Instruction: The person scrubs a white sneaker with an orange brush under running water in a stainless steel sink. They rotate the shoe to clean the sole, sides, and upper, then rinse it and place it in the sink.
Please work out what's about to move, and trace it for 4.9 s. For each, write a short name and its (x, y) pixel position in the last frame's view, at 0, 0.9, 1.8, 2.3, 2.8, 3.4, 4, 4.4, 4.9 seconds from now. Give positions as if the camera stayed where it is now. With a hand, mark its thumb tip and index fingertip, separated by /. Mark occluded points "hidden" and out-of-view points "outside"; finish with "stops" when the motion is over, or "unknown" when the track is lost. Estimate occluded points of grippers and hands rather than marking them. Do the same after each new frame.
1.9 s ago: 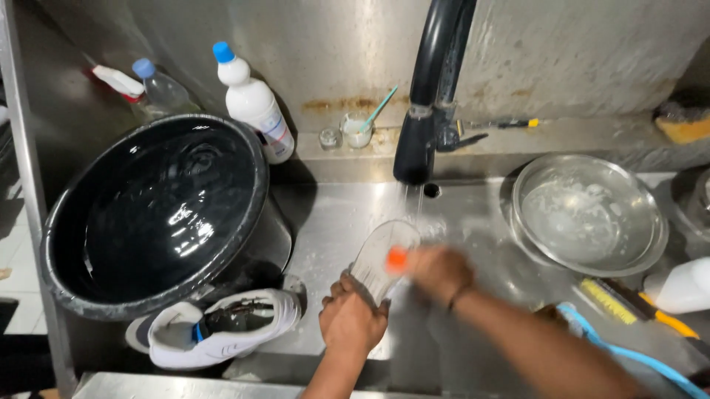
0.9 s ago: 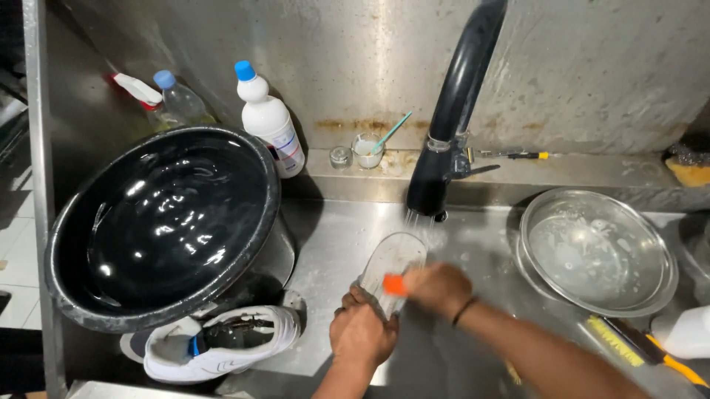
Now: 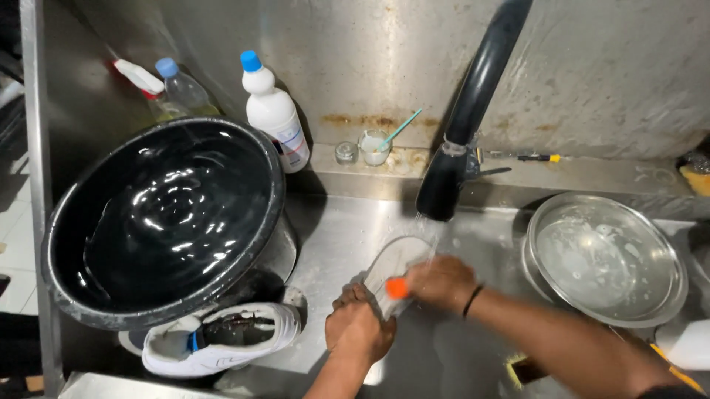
orange scrub brush: (406, 286) (414, 280) (410, 302) (388, 276) (404, 274) (406, 282) (420, 295) (431, 250) (412, 296)
right hand: (408, 280)/(424, 284) (407, 280)/(417, 279) (408, 298)/(393, 280) (396, 281)/(388, 266) (405, 268)/(394, 250) (416, 289)/(407, 280) (426, 295)/(412, 282) (425, 267)/(424, 267) (422, 296)/(414, 274)

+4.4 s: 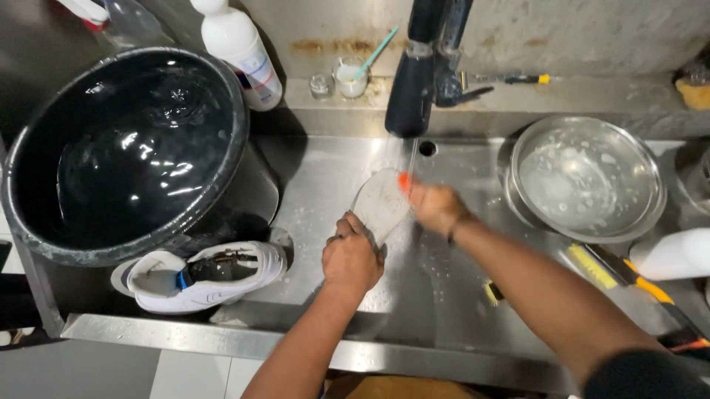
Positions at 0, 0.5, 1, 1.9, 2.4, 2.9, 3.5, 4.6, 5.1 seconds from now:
white sneaker with off-white sole: (376, 213) (374, 220) (377, 213) (368, 227) (358, 226) (363, 232) (355, 235) (371, 217) (340, 239)
orange scrub brush: (410, 186) (392, 232) (415, 184) (419, 206) (392, 207) (390, 202) (385, 236) (410, 257) (429, 207)
left hand: (379, 255)/(346, 220) (381, 257)/(345, 223) (382, 257)/(347, 222) (360, 258)/(336, 214) (356, 251)/(329, 216) (352, 254)/(336, 214) (347, 254)/(340, 212) (403, 283)/(343, 235) (329, 291)/(320, 228)
right hand: (404, 202)/(404, 204) (401, 230)/(394, 210) (415, 200)/(411, 192) (419, 193)/(422, 198) (390, 205)/(401, 209) (398, 176)/(412, 186) (378, 230)/(395, 230) (402, 254)/(402, 259) (426, 205)/(432, 214)

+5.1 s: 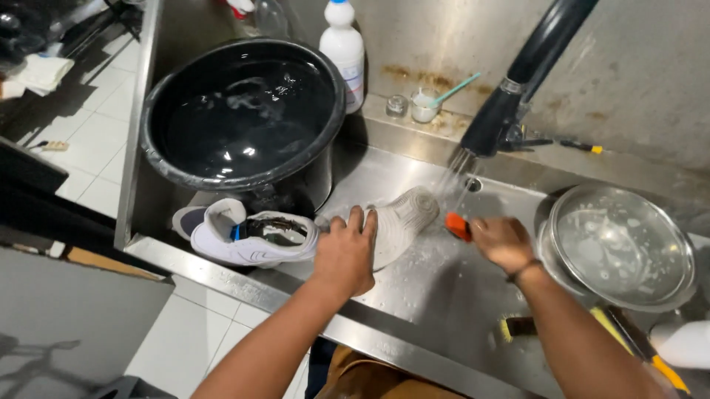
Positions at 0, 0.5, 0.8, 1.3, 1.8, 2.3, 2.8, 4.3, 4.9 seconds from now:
white sneaker with off-white sole: (386, 231) (396, 221) (396, 221) (394, 217) (399, 222) (400, 223) (396, 226) (393, 217) (404, 222)
orange scrub brush: (466, 229) (418, 240) (418, 241) (422, 227) (445, 214) (444, 206) (425, 223) (448, 215) (446, 213)
left hand: (364, 272)/(371, 216) (375, 242)/(393, 204) (377, 245)/(389, 205) (370, 244)/(387, 203) (370, 246)/(386, 203) (371, 252)/(386, 206) (371, 250)/(388, 205) (357, 244)/(378, 205) (372, 252)/(390, 204)
right hand: (465, 225)/(466, 237) (427, 226)/(441, 244) (428, 227)/(439, 245) (442, 226)/(443, 234) (450, 210)/(448, 221) (422, 214)/(446, 225) (438, 218)/(441, 225) (442, 221)/(450, 236) (436, 210)/(444, 215)

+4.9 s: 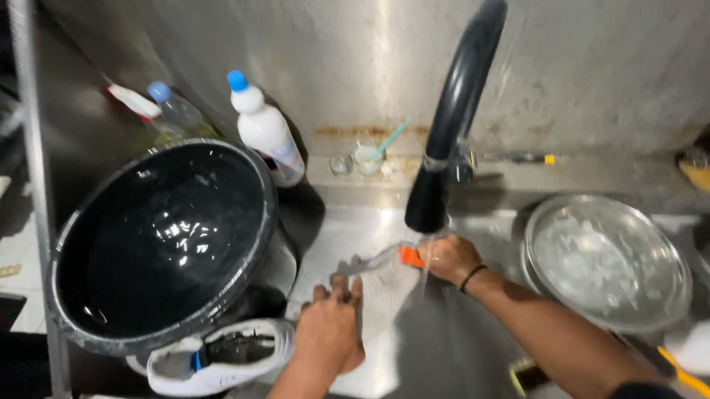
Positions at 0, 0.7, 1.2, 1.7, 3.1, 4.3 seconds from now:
white sneaker with off-white sole: (375, 294) (382, 311) (388, 314) (386, 309) (388, 312) (382, 309)
orange scrub brush: (419, 257) (391, 271) (422, 268) (418, 264) (421, 273) (405, 307)
left hand: (348, 339)/(355, 276) (365, 349)/(368, 298) (365, 349)/(368, 304) (359, 349)/(363, 309) (360, 361)/(369, 305) (360, 352)/(368, 301)
right hand: (408, 257)/(419, 259) (391, 272)/(410, 263) (432, 266)/(438, 271) (420, 267)/(432, 271) (427, 271)/(436, 280) (409, 298)/(432, 305)

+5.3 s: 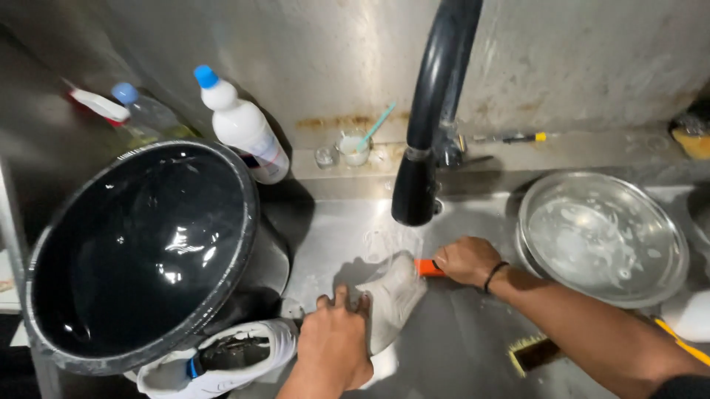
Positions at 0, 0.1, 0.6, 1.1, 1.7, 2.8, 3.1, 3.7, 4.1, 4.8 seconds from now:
white sneaker with off-white sole: (383, 304) (375, 299) (380, 301) (379, 305) (381, 301) (382, 303) (372, 304) (381, 299) (380, 280) (380, 301)
orange scrub brush: (434, 267) (403, 293) (421, 272) (415, 255) (406, 242) (414, 253) (446, 251) (430, 262) (407, 291) (414, 238)
left hand: (357, 351)/(362, 294) (352, 344)/(360, 295) (353, 355)/(360, 297) (353, 355)/(358, 297) (351, 358)/(357, 304) (356, 362)/(360, 303) (343, 371)/(354, 304) (389, 360)/(371, 308) (390, 339)/(370, 286) (389, 352)/(367, 302)
right hand: (429, 265)/(442, 273) (415, 279)/(428, 289) (418, 265)/(433, 271) (411, 256)/(425, 261) (403, 250)/(421, 249) (420, 260)/(430, 261) (452, 253)/(456, 261) (434, 273)/(449, 273) (410, 303)/(420, 297) (408, 244)/(421, 255)

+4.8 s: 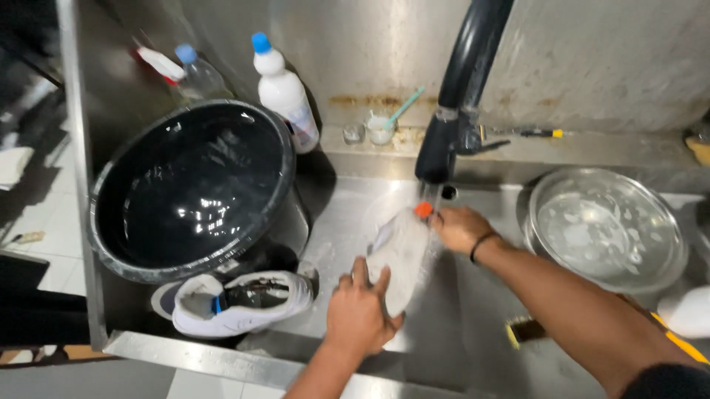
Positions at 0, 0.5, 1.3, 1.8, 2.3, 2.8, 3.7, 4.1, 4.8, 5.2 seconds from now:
white sneaker with off-white sole: (395, 264) (384, 267) (365, 286) (372, 280) (371, 284) (370, 281) (369, 281) (375, 285) (382, 270) (396, 275)
orange scrub brush: (432, 215) (410, 228) (432, 229) (421, 240) (417, 235) (416, 238) (415, 255) (408, 234) (427, 254) (433, 257)
left hand: (398, 310)/(383, 262) (392, 322)/(377, 272) (360, 335)/(357, 270) (376, 328)/(364, 267) (373, 328)/(360, 269) (372, 322)/(359, 263) (372, 328)/(357, 269) (373, 330)/(356, 271) (391, 312)/(365, 251) (408, 315)/(376, 260)
right hand: (426, 219)/(436, 232) (405, 247)/(421, 254) (433, 229)/(447, 237) (426, 243)/(425, 246) (418, 234)/(421, 237) (415, 232)/(422, 234) (425, 236)/(434, 249) (419, 221)/(420, 227) (432, 250)/(436, 234) (445, 269)/(434, 250)

